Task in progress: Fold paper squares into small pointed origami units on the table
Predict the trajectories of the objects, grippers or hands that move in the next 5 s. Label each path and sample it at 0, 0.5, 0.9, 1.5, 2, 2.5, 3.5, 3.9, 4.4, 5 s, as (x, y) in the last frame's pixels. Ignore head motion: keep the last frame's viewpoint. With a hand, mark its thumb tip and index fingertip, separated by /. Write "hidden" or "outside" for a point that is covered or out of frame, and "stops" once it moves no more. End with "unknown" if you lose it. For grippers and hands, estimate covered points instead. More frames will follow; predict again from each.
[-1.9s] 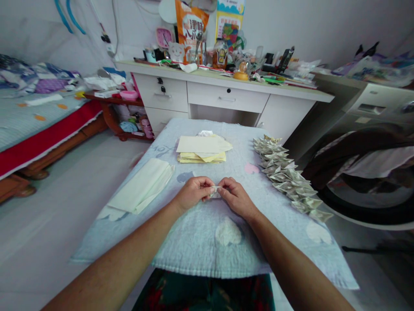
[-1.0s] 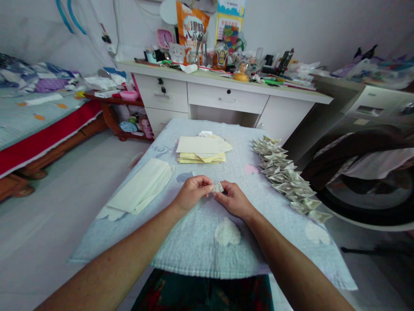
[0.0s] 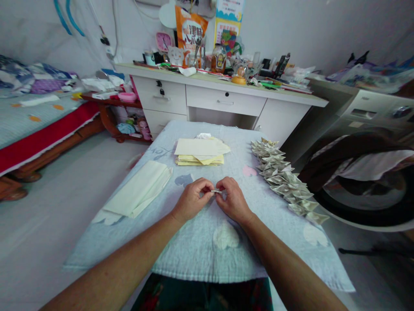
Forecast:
small folded origami unit: (216, 192) (214, 198) (214, 201) (214, 201) (212, 200) (211, 198) (212, 197) (212, 197) (213, 198) (213, 193)
left hand: (212, 193)/(213, 193) (208, 199)/(212, 201) (211, 202)/(211, 204) (211, 201)/(212, 204) (210, 200)/(209, 204) (210, 199)/(208, 203) (209, 198)/(207, 194) (209, 198)/(210, 197) (210, 198)/(212, 197) (209, 195)/(210, 194)
right hand: (219, 195)/(216, 192) (222, 198)/(214, 197) (218, 202)/(216, 203) (216, 204)/(213, 202) (214, 200)/(211, 202) (214, 198)/(213, 201) (215, 196)/(215, 193) (214, 197)/(215, 195) (215, 199)/(215, 199) (214, 197)/(215, 199)

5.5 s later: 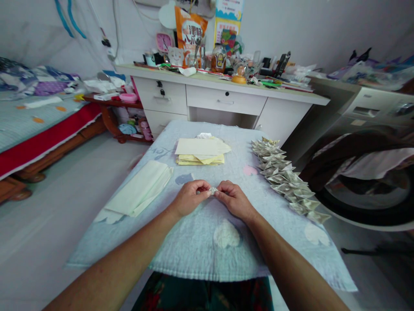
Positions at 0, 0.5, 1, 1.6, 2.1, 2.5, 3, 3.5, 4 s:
right hand: (214, 191)/(219, 200) (213, 195)/(216, 199) (216, 192)/(221, 198) (214, 196)/(216, 201) (213, 195)/(217, 201) (213, 194)/(216, 199) (214, 194)/(216, 195) stops

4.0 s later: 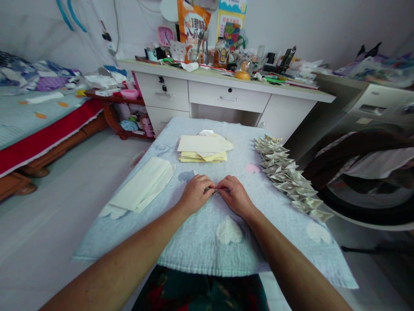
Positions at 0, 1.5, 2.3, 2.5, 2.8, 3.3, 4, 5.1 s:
left hand: (214, 189)/(216, 191) (211, 179)/(210, 181) (214, 188)/(214, 188) (214, 186)/(215, 187) (212, 182)/(213, 187) (213, 184)/(213, 185) (213, 187)/(214, 189) (214, 188)/(212, 194)
right hand: (220, 190)/(217, 191) (218, 190)/(217, 182) (218, 189)/(217, 191) (218, 188)/(218, 191) (217, 189)/(217, 189) (218, 190)/(218, 190) (216, 189)/(217, 186) (236, 173)/(219, 185)

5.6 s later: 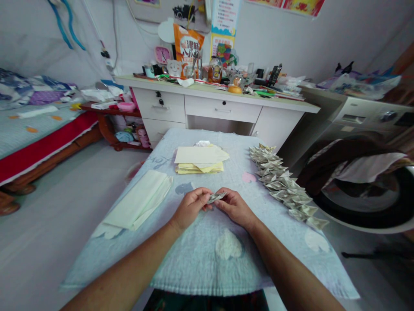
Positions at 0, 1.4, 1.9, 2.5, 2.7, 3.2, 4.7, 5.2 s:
left hand: (211, 195)/(214, 197) (216, 202)/(214, 193) (217, 207)/(216, 195) (218, 211)/(216, 200) (218, 210)/(215, 200) (219, 216)/(216, 205) (216, 199)/(214, 200) (211, 193)/(211, 193)

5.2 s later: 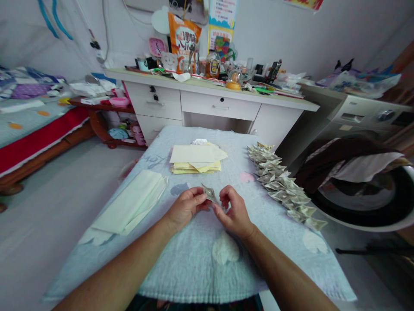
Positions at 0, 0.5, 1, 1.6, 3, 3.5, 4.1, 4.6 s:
small folded origami unit: (211, 194) (208, 191) (239, 170) (258, 147) hidden hidden hidden hidden
pale cream paper sheet: (215, 153) (215, 153) (215, 153) (215, 153) (210, 151) (206, 155) (210, 188) (213, 195)
left hand: (208, 195)/(208, 195) (208, 194)/(205, 189) (207, 195)/(205, 185) (206, 197)/(207, 190) (202, 193)/(203, 188) (203, 194)/(201, 186) (200, 201)/(206, 197) (203, 201)/(203, 191)
right hand: (215, 207)/(220, 201) (219, 204)/(213, 204) (247, 181)/(243, 180) (263, 149)/(259, 150) (207, 158)/(204, 159) (222, 162)/(219, 163) (230, 205)/(229, 199) (228, 199)/(224, 197)

